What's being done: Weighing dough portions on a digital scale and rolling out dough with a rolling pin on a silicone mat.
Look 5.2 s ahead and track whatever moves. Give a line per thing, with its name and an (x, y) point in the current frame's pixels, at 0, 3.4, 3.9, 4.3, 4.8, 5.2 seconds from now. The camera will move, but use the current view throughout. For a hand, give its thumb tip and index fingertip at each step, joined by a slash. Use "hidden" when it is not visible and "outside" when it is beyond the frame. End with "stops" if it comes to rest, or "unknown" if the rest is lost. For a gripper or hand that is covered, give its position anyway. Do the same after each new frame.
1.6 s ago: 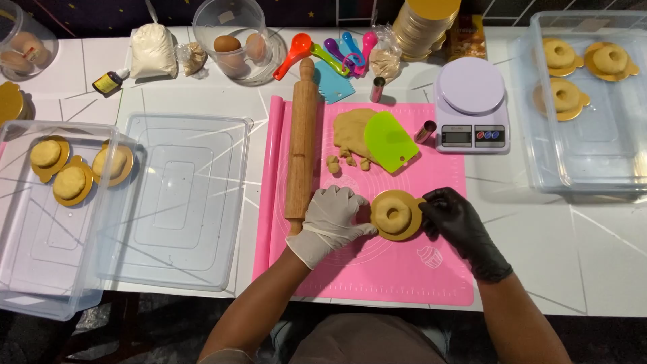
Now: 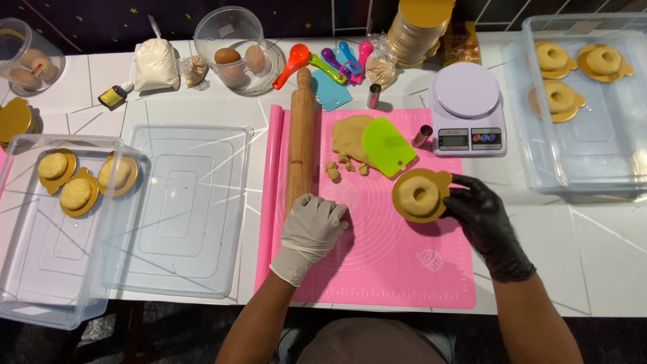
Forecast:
ring-shaped dough on gold board: (420, 195) (613, 106) stops
left hand: (342, 226)/(338, 215) (340, 217)/(337, 218) (342, 220)/(333, 212) (326, 168)/(333, 170) (332, 159)/(332, 151) (305, 161)/(292, 141)
right hand: (445, 202)/(448, 175) (592, 123)/(585, 121) (417, 179)/(418, 166) (376, 177)/(374, 166) (367, 172)/(350, 158) (346, 178)/(317, 171)

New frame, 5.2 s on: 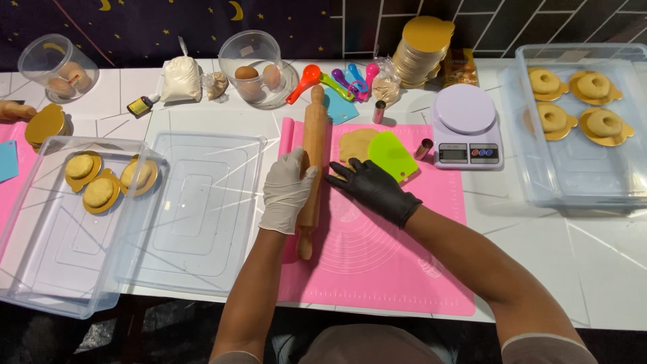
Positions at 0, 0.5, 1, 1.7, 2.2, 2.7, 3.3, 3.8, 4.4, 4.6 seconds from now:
green dough scraper: (392, 156) (392, 156) (392, 156) (392, 156) (392, 156) (388, 161) (381, 166) (370, 166) (374, 165) (377, 165)
small lump of dough scraps: hidden hidden hidden (379, 228) (391, 234) stops
left hand: (315, 170)/(303, 151) (321, 170)/(309, 155) (324, 172)/(310, 157) (325, 172)/(311, 156) (325, 172)/(321, 156) (337, 166)/(350, 151) (341, 167)/(352, 160) (341, 169)/(347, 165) (339, 169)/(354, 164) (339, 169)/(356, 162)
right hand: (353, 187)/(326, 179) (356, 184)/(352, 187) (353, 189)/(349, 179) (379, 230)/(375, 220) (404, 192)/(406, 181) (389, 181)/(405, 157) (402, 162)/(393, 161) (382, 159)/(369, 161) (386, 160)/(367, 154) (398, 160)/(379, 159)

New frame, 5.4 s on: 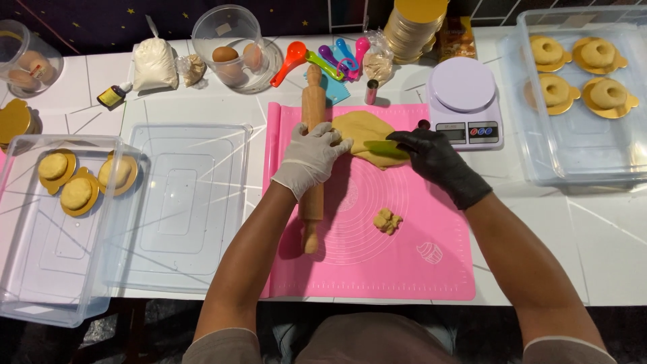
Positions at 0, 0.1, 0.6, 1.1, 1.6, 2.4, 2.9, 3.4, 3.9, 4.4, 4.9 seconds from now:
green dough scraper: (384, 149) (384, 144) (381, 152) (363, 159) (387, 155) (395, 161) (358, 169) (368, 148) (377, 152) stops
small lump of dough scraps: (387, 220) (387, 220) (387, 220) (387, 220) (387, 220) (387, 220) (387, 220) (387, 220) (387, 220) (367, 219) (369, 218)
strip of dough: hidden hidden hidden hidden (384, 163) (381, 174) (365, 182) (378, 185) (376, 199) hidden hidden
left hand: (327, 156)/(347, 146) (326, 156)/(348, 146) (330, 155)/(347, 147) (331, 154)/(347, 148) (331, 156)/(347, 147) (332, 153)/(347, 146) (332, 152)/(346, 146) (329, 149)/(341, 134) (323, 146)/(338, 133) stops
right hand: (400, 144)/(390, 135) (400, 143)/(390, 133) (398, 147)/(381, 147) (380, 161)/(365, 163) (407, 148)/(389, 145) (414, 158)/(406, 150) (377, 166)/(361, 164) (383, 149)/(372, 133) (387, 208)/(373, 192) (380, 232)/(367, 221) (373, 234)/(362, 221)

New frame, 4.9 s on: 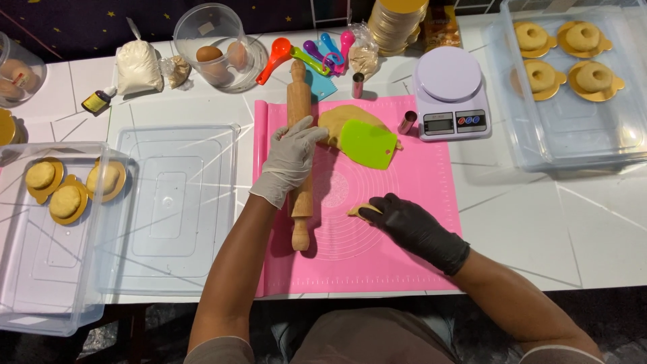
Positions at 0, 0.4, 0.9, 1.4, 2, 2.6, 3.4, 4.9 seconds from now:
small lump of dough scraps: (363, 211) (375, 211) (375, 211) (375, 211) (365, 210) (389, 200) (397, 199) (454, 75)
right hand: (367, 226)/(356, 214) (424, 173)/(423, 150) (460, 156)/(461, 124) (440, 168)/(443, 144) (374, 222)/(360, 213) (393, 211)/(377, 196) (392, 210)/(383, 192) (394, 218)/(404, 219)

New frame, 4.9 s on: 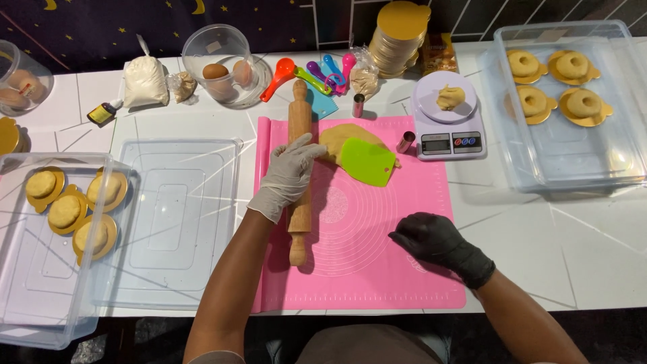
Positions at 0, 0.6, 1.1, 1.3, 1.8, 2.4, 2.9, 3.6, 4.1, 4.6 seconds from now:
small lump of dough scraps: (450, 98) (450, 98) (446, 97) (467, 96) (361, 199) (361, 202) (365, 201) (361, 200) (386, 199) (448, 93)
left hand: (309, 159)/(326, 151) (309, 159)/(325, 151) (319, 169)/(325, 160) (326, 177)/(328, 169) (341, 209)/(353, 168) (355, 215)/(363, 182) (357, 210)/(365, 192) (348, 215)/(361, 188) (334, 204)/(349, 174) (340, 193)/(351, 176)
right hand: (391, 235)/(401, 236) (416, 203)/(415, 197) (447, 102)/(450, 81) (467, 99)/(472, 87) (363, 217)/(372, 210) (362, 212)/(366, 197) (383, 205)/(380, 197) (390, 182)/(382, 169) (402, 191)/(398, 182) (459, 88)/(461, 83)

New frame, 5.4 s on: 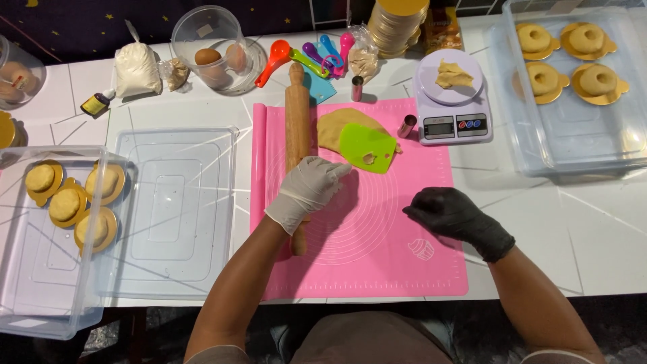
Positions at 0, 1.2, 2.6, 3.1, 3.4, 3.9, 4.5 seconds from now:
small lump of dough scraps: (453, 76) (452, 76) (354, 193) (352, 192) (352, 193) (349, 192) (425, 108)
left hand: (337, 185)/(352, 164) (338, 185)/(350, 166) (347, 201)/(352, 185) (348, 204)/(353, 182) (345, 204)/(352, 171) (322, 176)/(338, 149) (319, 180)/(335, 146)
right hand: (408, 211)/(416, 215) (463, 77)/(465, 72) (399, 195)/(393, 188) (393, 155)/(391, 152) (384, 159)/(365, 146) (368, 196)/(363, 183) (424, 120)/(428, 100)

